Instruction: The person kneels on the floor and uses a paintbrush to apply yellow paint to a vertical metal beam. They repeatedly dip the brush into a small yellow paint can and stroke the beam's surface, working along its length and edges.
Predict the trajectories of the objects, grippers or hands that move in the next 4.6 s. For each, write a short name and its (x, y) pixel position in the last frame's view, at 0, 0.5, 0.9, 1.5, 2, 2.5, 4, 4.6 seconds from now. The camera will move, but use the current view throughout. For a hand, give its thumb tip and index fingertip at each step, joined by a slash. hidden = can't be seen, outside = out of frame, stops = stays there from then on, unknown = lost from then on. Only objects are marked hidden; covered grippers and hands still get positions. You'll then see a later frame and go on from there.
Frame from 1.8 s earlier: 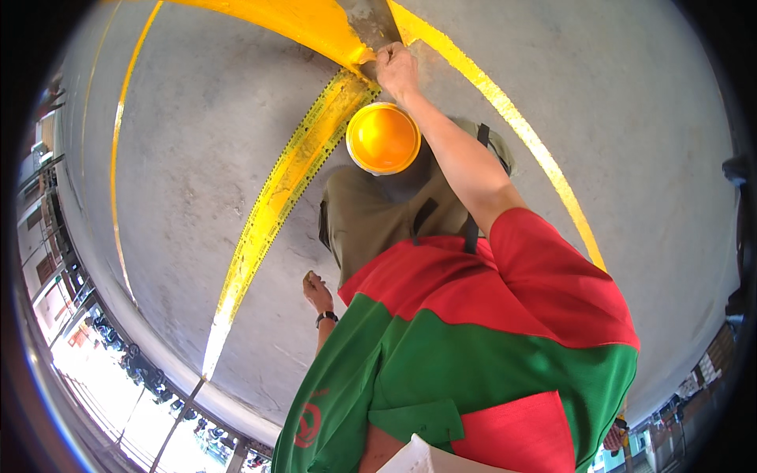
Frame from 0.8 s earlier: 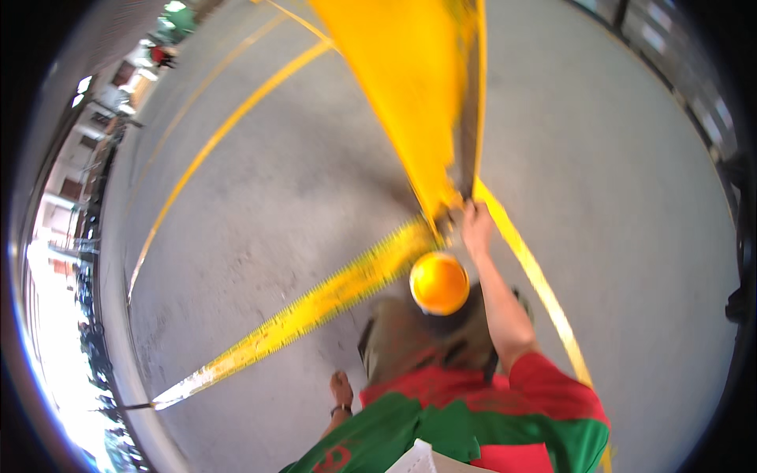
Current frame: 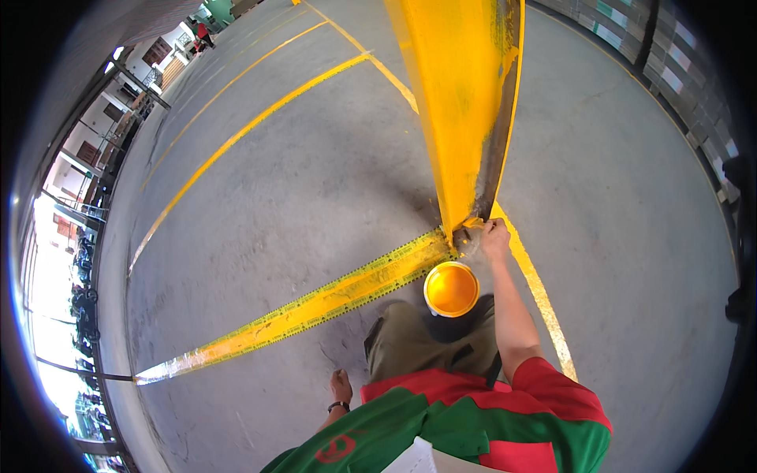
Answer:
wooden-handled paintbrush: (478, 223) (493, 175) (476, 231) (483, 228) (481, 231) (473, 228) (477, 240) (471, 237)
right hand: (490, 216)/(491, 220) (510, 204)/(505, 202) (487, 232)/(488, 234) (490, 226)/(492, 228) (488, 230)/(489, 232) (484, 227)/(484, 229) (487, 246)/(488, 247) (479, 237)/(478, 240)

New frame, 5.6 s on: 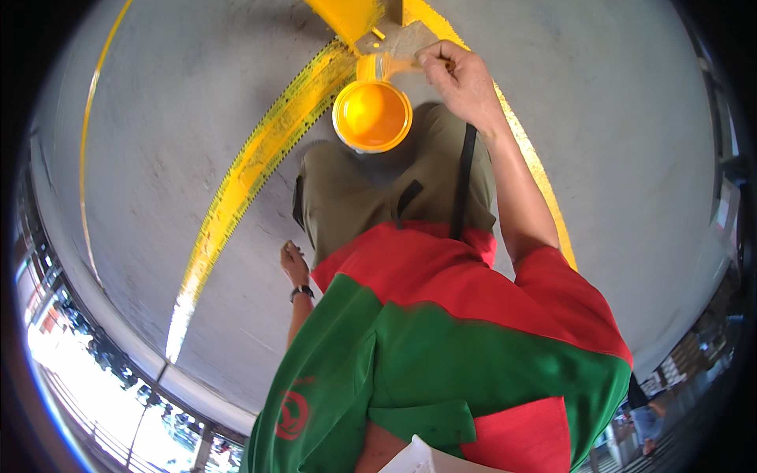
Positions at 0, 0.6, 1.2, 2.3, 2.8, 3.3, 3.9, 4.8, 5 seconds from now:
wooden-handled paintbrush: (392, 66) (372, 105) (400, 104) (375, 17) (378, 28) (378, 34) (371, 35) (399, 18) (390, 28)
left hand: (290, 243)/(292, 242) (298, 257)/(300, 254) (291, 249)/(292, 247) (284, 253)/(286, 252) (286, 254)/(288, 253) (286, 255)/(287, 254) (279, 255)/(280, 254) (273, 233)/(272, 227) (271, 204)/(267, 195)
right hand: (422, 62)/(422, 62) (374, 102)/(377, 97) (414, 101)/(416, 97) (394, 21)/(397, 23) (385, 31)/(388, 30) (380, 34)/(384, 32) (378, 40)/(380, 36) (404, 27)/(405, 26) (398, 29)/(401, 27)

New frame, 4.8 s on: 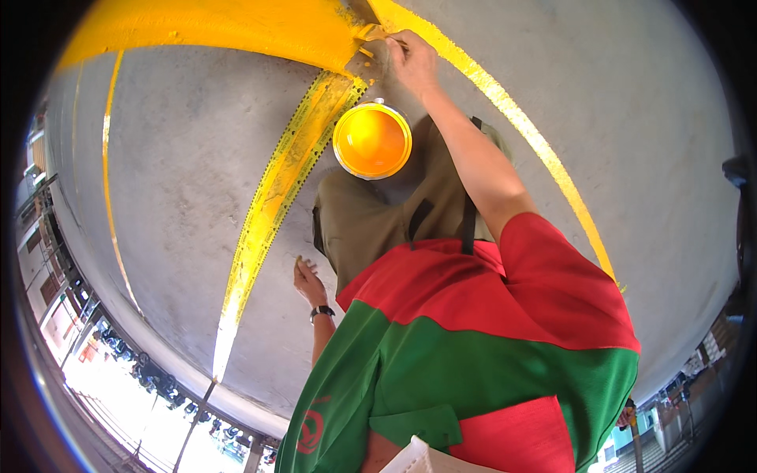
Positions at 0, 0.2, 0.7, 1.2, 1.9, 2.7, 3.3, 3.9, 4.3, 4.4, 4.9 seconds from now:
wooden-handled paintbrush: (380, 34) (374, 46) (373, 35) (371, 24) (374, 35) (369, 8) outside hidden (289, 33) (340, 107) (374, 129)
left hand: (300, 261)/(300, 254) (293, 235)/(289, 226) (328, 198)/(304, 189) (328, 195)/(307, 187) (329, 190)/(309, 183) stops
right hand: (386, 43)/(388, 41) (382, 46)/(385, 43) (382, 41)/(386, 37) (383, 32)/(384, 30) (389, 36)/(391, 27) (380, 16)/(377, 16) outside unknown

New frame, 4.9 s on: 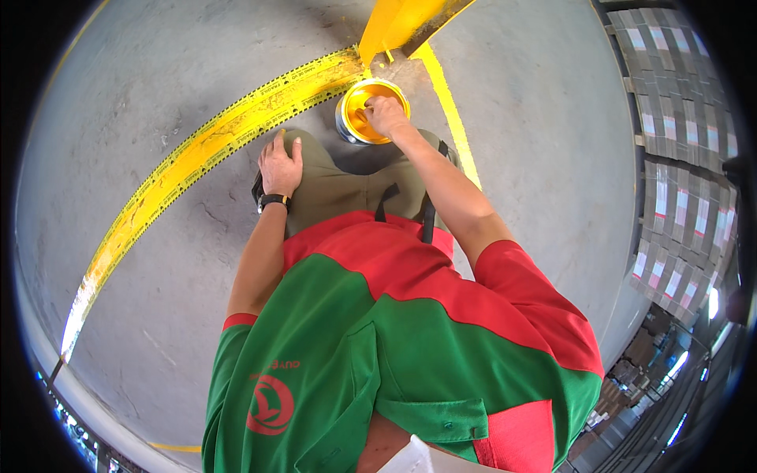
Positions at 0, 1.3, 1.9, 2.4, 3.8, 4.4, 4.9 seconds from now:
wooden-handled paintbrush: (367, 111) (407, 95) (427, 42) (438, 31) (453, 12) outside outside
right hand: (364, 108)/(367, 104) (432, 115)/(423, 118) (439, 56)/(428, 55) (449, 48)/(439, 43) (464, 35)/(452, 29) outside (473, 16)/(463, 9)

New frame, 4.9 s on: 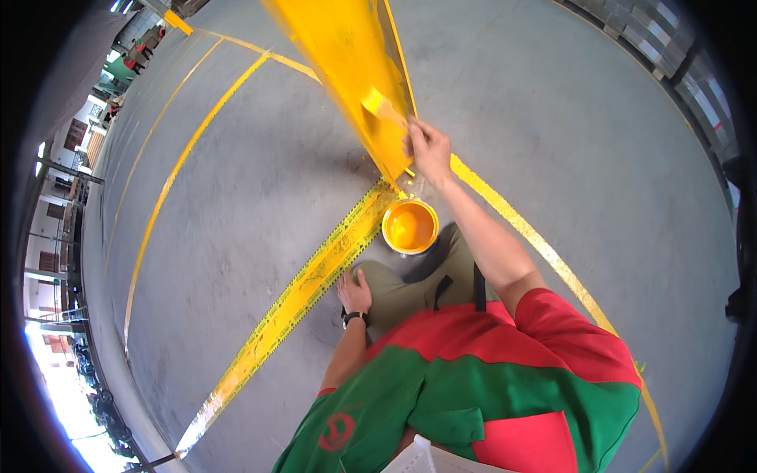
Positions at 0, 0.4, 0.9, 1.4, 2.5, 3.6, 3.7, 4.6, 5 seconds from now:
wooden-handled paintbrush: (392, 115) (414, 201) (413, 222) (425, 225) (428, 160) (418, 156) (418, 156) (418, 148) (418, 143)
right hand: (411, 121)/(406, 118) (426, 198)/(426, 192) (414, 221)/(418, 218) (440, 223)/(435, 218) (439, 157)/(441, 157) (423, 161)/(428, 159) (423, 161)/(428, 158) (421, 153)/(425, 151) (420, 152)/(424, 150)

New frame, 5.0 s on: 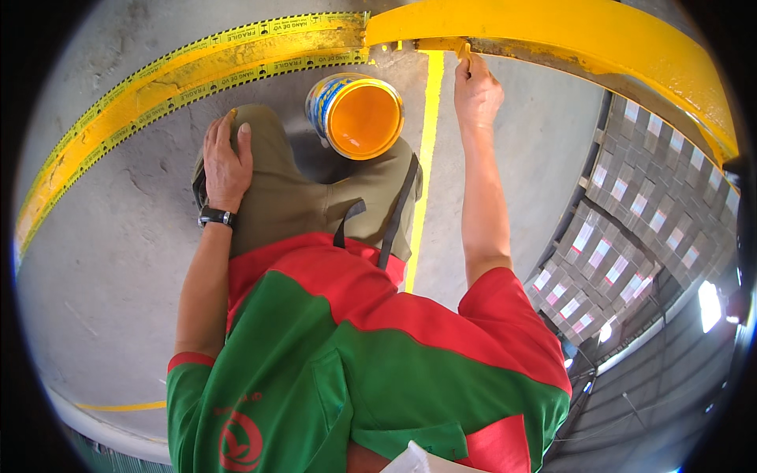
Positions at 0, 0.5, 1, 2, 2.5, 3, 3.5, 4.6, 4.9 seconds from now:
wooden-handled paintbrush: (465, 51) (447, 52) (467, 50) (452, 48) (430, 48) (424, 42) (489, 48) (479, 51) (482, 57)
right hand: (455, 58)/(459, 61) (457, 66)/(461, 63) (470, 60)/(472, 60) (451, 68)/(450, 61) (439, 68)/(436, 54) (428, 63)/(424, 49) (491, 86)/(489, 70) (478, 65)/(484, 55) (487, 61)/(494, 59)

